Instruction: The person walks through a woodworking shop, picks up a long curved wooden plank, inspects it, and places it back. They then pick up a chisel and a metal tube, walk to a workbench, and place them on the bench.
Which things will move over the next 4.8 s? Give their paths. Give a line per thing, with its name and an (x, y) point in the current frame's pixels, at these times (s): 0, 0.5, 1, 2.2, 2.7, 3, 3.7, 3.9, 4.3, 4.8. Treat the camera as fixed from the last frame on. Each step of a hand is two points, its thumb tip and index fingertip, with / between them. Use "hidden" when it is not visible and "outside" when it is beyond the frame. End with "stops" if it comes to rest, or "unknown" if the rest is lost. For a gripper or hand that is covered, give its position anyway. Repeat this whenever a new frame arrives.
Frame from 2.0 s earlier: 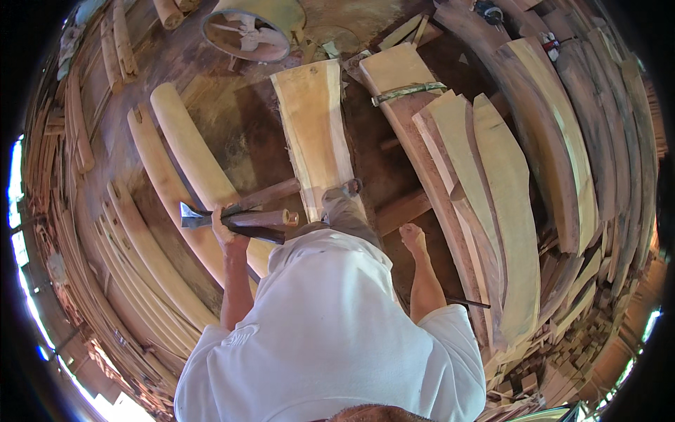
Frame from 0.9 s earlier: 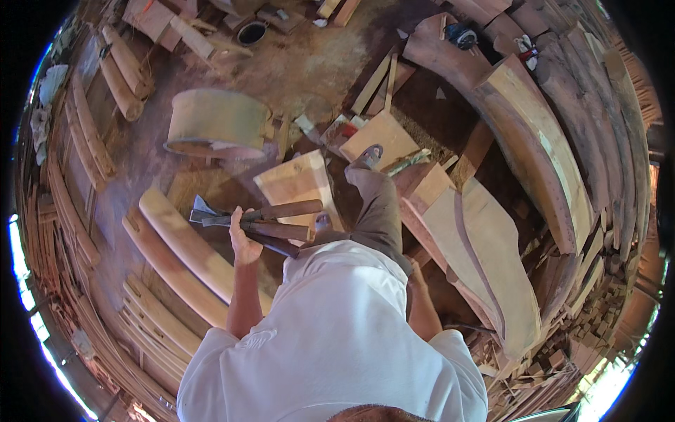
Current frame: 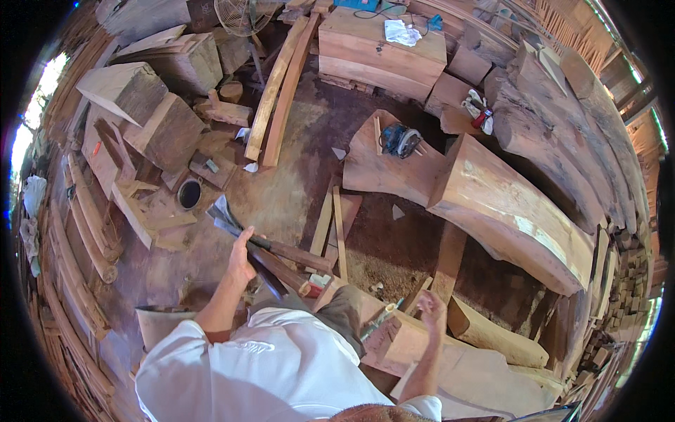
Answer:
bunch of wooden-handled chisels: (264, 251) (271, 161) (304, 80) (353, 15) (356, 12) (357, 9) outside (359, 0) outside outside
left hand: (250, 227)/(255, 235) (269, 144)/(273, 151) (310, 74)/(310, 79) (344, 12)/(349, 10) outside outside outside outside outside outside
right hand: (422, 297)/(422, 293) (360, 221)/(361, 223) (298, 82)/(306, 76) (358, 16)/(360, 19) (363, 12)/(365, 16) (364, 9)/(366, 12) outside outside/(369, 3) outside/(364, 1) (360, 7)/(363, 9)

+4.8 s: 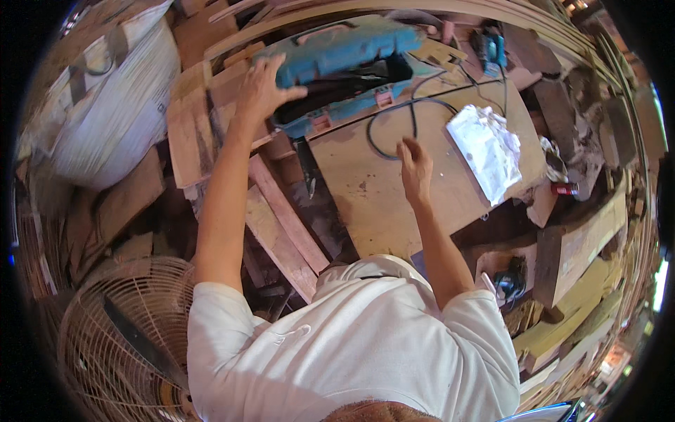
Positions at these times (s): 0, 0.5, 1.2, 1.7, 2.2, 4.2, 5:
blue plastic toolbox: (340, 78) (344, 85) (343, 76) (347, 74) (355, 71) (466, 128) (466, 128)
left hand: (302, 87)/(283, 56) (356, 215)/(353, 198) (348, 94)/(316, 56) (351, 86)/(334, 43) (355, 98)/(345, 52) (456, 225)/(451, 213) (471, 216)/(467, 217)
right hand: (402, 146)/(404, 140) (474, 243)/(473, 242) (399, 171)/(390, 165) (347, 106)/(343, 99) (379, 105)/(372, 104) (456, 219)/(460, 210) (467, 225)/(467, 220)

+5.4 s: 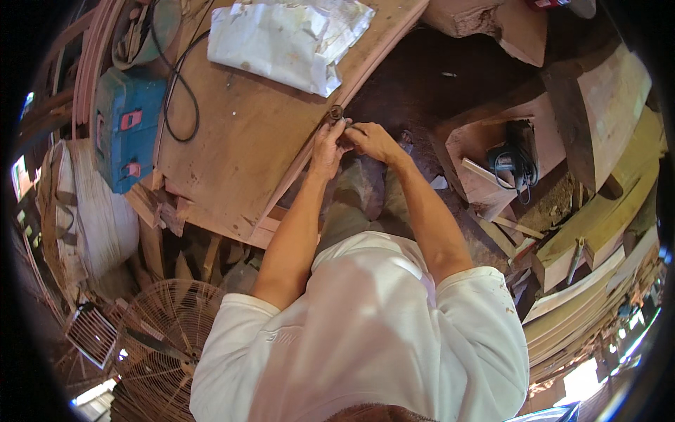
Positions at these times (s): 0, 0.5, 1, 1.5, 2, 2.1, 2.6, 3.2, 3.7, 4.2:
left hand: (342, 122)/(346, 122) (342, 120)/(349, 117) (341, 123)/(343, 117) (352, 119)/(349, 112) (351, 119)/(349, 113) (350, 118)/(350, 112) (350, 119)/(354, 115) (357, 118)/(358, 119) (355, 117)/(350, 118) (353, 113)/(353, 116)
right hand: (347, 134)/(349, 138) (355, 132)/(364, 130) (357, 128)/(366, 130) (372, 131)/(371, 122) (371, 135)/(373, 132) (365, 129)/(367, 127) (364, 122)/(365, 113) (361, 123)/(356, 111) (366, 131)/(372, 124) (365, 131)/(368, 127)

